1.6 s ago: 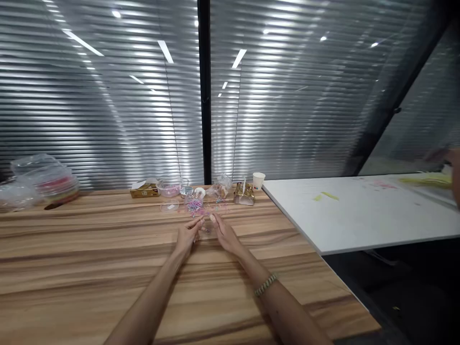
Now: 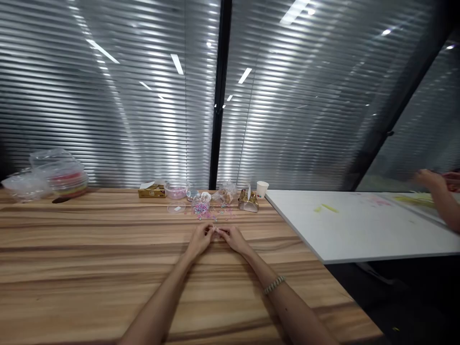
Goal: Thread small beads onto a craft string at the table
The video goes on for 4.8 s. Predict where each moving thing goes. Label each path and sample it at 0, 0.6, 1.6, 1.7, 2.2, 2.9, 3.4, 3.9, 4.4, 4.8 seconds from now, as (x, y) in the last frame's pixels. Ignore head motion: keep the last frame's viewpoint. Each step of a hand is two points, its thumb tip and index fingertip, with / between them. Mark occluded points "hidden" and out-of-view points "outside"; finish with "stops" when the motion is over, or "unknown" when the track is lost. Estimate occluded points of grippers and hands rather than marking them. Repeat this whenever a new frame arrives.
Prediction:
small clear craft piece with cream patch: (215, 232) (219, 225) (213, 232) (213, 232) (207, 236) (231, 222) (216, 227) (213, 231) stops
left hand: (215, 229)/(218, 232) (220, 227)/(221, 232) (213, 224)/(211, 228) (213, 225)/(212, 229) (202, 221)/(197, 216) (217, 237)/(217, 232) (214, 234)/(216, 233) (211, 232)/(210, 231) (206, 230)/(207, 228) (207, 227)/(209, 222)
right hand: (216, 232)/(213, 237) (222, 222)/(219, 225) (216, 231)/(211, 230) (215, 232)/(210, 231) (211, 234)/(209, 238) (231, 219)/(225, 228) (213, 228)/(212, 229) (214, 231)/(212, 233) stops

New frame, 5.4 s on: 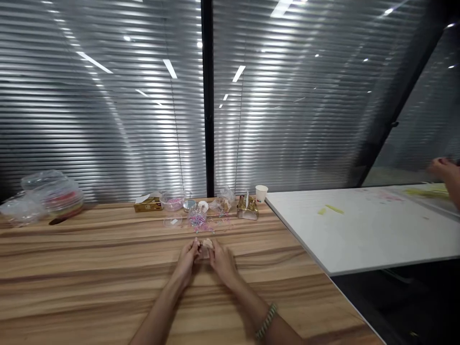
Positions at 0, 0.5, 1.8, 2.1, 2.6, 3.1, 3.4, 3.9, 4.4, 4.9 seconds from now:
small clear craft piece with cream patch: (206, 248) (214, 243) (208, 246) (207, 248) (208, 253) (211, 242) (210, 244) (210, 245) (205, 250) (207, 248)
left hand: (202, 240)/(202, 248) (206, 248)/(210, 241) (208, 246)/(206, 237) (208, 246)/(206, 240) (212, 249)/(209, 249) (211, 246)/(212, 253) (216, 250)/(216, 257) (207, 245)/(205, 248) (204, 244)/(200, 245) (203, 243)/(203, 243)

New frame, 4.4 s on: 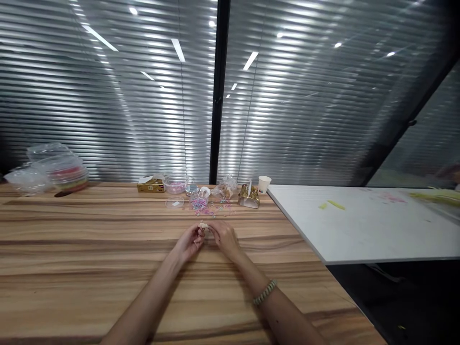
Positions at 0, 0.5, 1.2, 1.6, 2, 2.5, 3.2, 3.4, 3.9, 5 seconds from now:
left hand: (204, 224)/(201, 226) (204, 223)/(203, 224) (210, 225)/(208, 226) (210, 225)/(209, 229) (210, 227)/(207, 231) (209, 227)/(205, 232) stops

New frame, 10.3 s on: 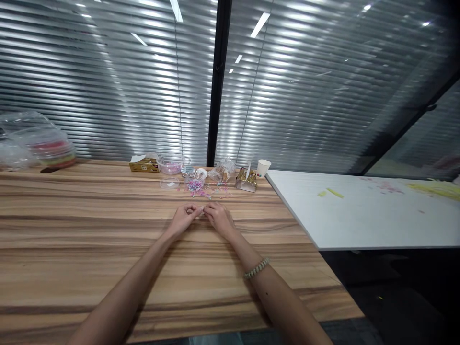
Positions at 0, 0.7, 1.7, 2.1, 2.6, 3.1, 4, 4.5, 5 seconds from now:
left hand: (207, 208)/(201, 216) (204, 209)/(201, 215) (201, 206)/(200, 214) (203, 207)/(200, 213) (203, 205)/(200, 209) (204, 205)/(201, 209) (204, 207)/(200, 206) (204, 211)/(200, 203) (196, 202)/(194, 208)

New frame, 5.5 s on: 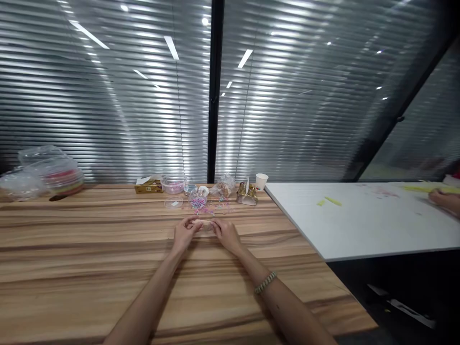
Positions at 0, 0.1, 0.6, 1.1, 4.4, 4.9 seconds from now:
left hand: (203, 222)/(199, 217) (205, 224)/(200, 219) (204, 226)/(201, 227) (204, 227)/(202, 225) unknown
right hand: (212, 223)/(208, 224) (213, 223)/(209, 225) (214, 217)/(212, 230) (214, 217)/(215, 232) (320, 199)/(327, 196) (330, 203)/(323, 204)

